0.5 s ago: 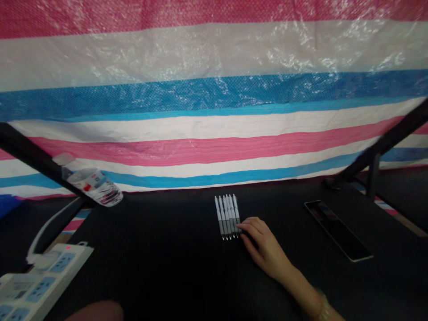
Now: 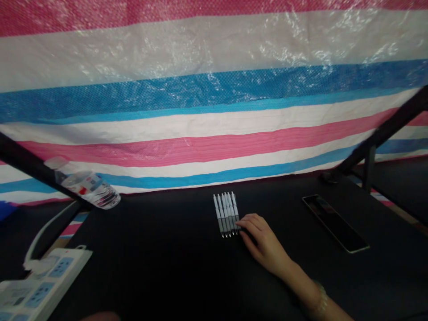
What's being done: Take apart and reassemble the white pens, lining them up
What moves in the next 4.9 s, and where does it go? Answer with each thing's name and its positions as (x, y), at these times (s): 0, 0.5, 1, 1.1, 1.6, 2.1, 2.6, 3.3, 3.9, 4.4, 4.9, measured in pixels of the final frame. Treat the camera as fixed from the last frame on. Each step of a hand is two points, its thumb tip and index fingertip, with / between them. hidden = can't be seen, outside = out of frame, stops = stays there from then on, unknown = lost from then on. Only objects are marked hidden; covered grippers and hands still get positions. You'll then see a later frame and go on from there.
white pen with grey grip: (218, 216) (218, 216) (216, 217) (216, 217) (217, 227) (210, 233) (214, 239) (213, 237) (213, 239) (212, 239) (204, 235)
right hand: (243, 232)/(234, 225) (231, 243)/(219, 233) (218, 250)/(213, 248) (218, 248)/(212, 245) (224, 259)/(216, 261) (229, 252)/(223, 248) (217, 257)/(213, 275) (220, 252)/(215, 264) (219, 255)/(216, 262) (218, 264)/(215, 274) (216, 287)/(218, 284)

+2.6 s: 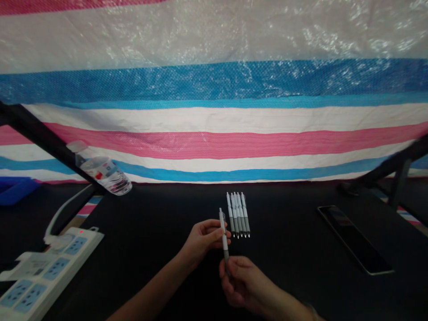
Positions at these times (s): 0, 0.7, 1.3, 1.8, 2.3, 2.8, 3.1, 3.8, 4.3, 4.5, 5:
white pen with grey grip: (224, 240) (224, 239) (224, 241) (222, 241) (215, 235) (224, 243) (223, 244) (221, 240) (220, 239) stops
left hand: (227, 230)/(226, 226) (224, 225)/(225, 220) (224, 225)/(225, 220) (222, 224)/(223, 219) (210, 213)/(210, 208) (224, 228)/(223, 225) (224, 229)/(223, 227) (221, 225)/(219, 223) (221, 224)/(219, 222) stops
right hand: (225, 258)/(220, 275) (229, 253)/(222, 265) (228, 257)/(223, 262) (226, 266)/(221, 275) (223, 288)/(224, 285) (225, 272)/(226, 272) (227, 259)/(225, 273) (227, 261)/(224, 271) (229, 254)/(221, 269) (227, 262)/(226, 268) (224, 264)/(220, 264)

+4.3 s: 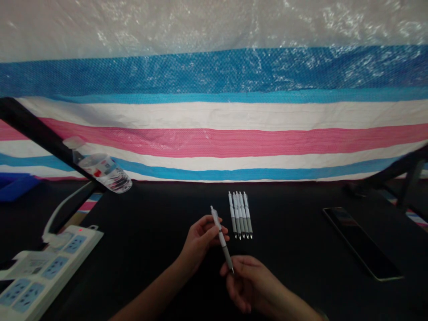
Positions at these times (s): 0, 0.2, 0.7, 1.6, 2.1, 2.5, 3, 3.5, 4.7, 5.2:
white pen with grey grip: (222, 240) (223, 240) (221, 238) (223, 245) (222, 243) (222, 242) (218, 225) (224, 219) stops
white pen with grey grip: (232, 215) (232, 215) (232, 215) (232, 215) (232, 215) (232, 215) (232, 215) (233, 219) (222, 244) (222, 246)
left hand: (223, 225)/(221, 222) (223, 226)/(222, 222) (223, 226)/(223, 220) (225, 227)/(216, 211) (223, 225)/(214, 210) (221, 223)/(213, 208) (221, 212)/(214, 197) (223, 215)/(220, 199) (218, 229)/(210, 213) (217, 231)/(215, 215)
right hand: (231, 257)/(222, 271) (229, 265)/(228, 270) (226, 267)/(222, 266) (235, 271)/(225, 268) (236, 272)/(226, 270) (235, 271)/(225, 270) (242, 248)/(227, 239) (234, 250)/(229, 250) (240, 266)/(227, 264) (233, 263)/(221, 281)

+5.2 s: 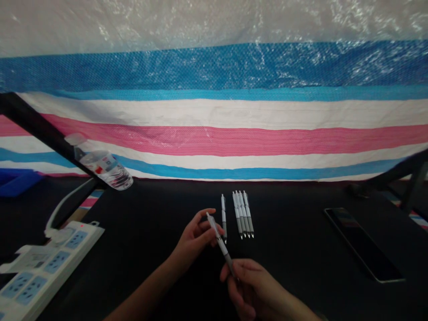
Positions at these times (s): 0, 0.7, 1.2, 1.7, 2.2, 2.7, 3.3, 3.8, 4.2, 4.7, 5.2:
left hand: (217, 229)/(215, 213) (222, 228)/(222, 233) (219, 225)/(221, 227) (218, 222)/(220, 224) (218, 222)/(219, 224) (211, 216)/(212, 218) (212, 218)/(213, 221) (219, 228)/(220, 231) (215, 224)/(217, 227) stops
right hand: (232, 261)/(220, 280) (229, 267)/(228, 285) (229, 260)/(222, 266) (228, 262)/(222, 271) (228, 266)/(224, 271) (224, 304)/(225, 292) (223, 305)/(226, 292) (226, 271)/(225, 284) (227, 264)/(226, 278) (227, 262)/(220, 272) (225, 266)/(228, 275)

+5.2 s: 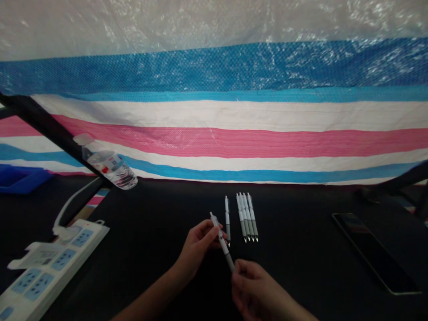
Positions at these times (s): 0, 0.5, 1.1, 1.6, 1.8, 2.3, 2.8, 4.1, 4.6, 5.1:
white pen with grey grip: (224, 246) (222, 242) (221, 245) (221, 245) (221, 245) (221, 244) (223, 220) stops
white pen with grey grip: (241, 218) (241, 218) (241, 218) (241, 218) (241, 218) (241, 218) (241, 218) (242, 220) (251, 229) (224, 245)
left hand: (220, 226)/(222, 228) (219, 225)/(222, 221) (221, 225)/(215, 213) (221, 226)/(214, 214) (220, 224)/(214, 213) (219, 221)/(213, 211) (223, 207)/(222, 193) (228, 246)/(237, 239) (222, 230)/(220, 222) (220, 230)/(221, 224)
right hand: (229, 270)/(232, 279) (230, 266)/(222, 276) (231, 261)/(227, 266) (231, 262)/(227, 266) (231, 262)/(227, 267) (231, 264)/(227, 267) (231, 264)/(227, 265) (240, 249)/(235, 248) (266, 249)/(268, 248) (236, 268)/(225, 263)

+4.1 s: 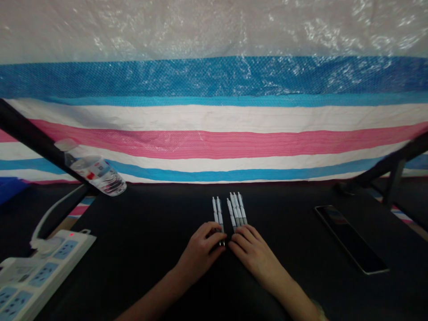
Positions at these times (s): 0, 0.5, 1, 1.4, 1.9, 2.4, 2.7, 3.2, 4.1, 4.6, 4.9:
white pen with grey grip: (233, 218) (240, 226) (216, 243) (219, 246) (215, 241) (214, 241) (215, 243) (215, 243) (210, 242) (216, 245) (216, 244)
left hand: (221, 246)/(229, 238) (214, 229)/(211, 222) (212, 229)/(213, 223) (216, 232)/(217, 229) (210, 226)/(213, 219) (210, 225)/(212, 218) (210, 225)/(212, 218) (210, 225)/(212, 218) (195, 212)/(195, 206) (211, 228)/(213, 224) (211, 228)/(213, 224)
right hand: (232, 247)/(228, 246) (255, 244)/(257, 243) (227, 265)/(218, 262) (226, 262)/(221, 287) (227, 257)/(219, 272) (226, 259)/(219, 271) (226, 259)/(221, 274) (226, 258)/(221, 271) (225, 284)/(228, 277) (224, 273)/(227, 275) (225, 268)/(230, 274)

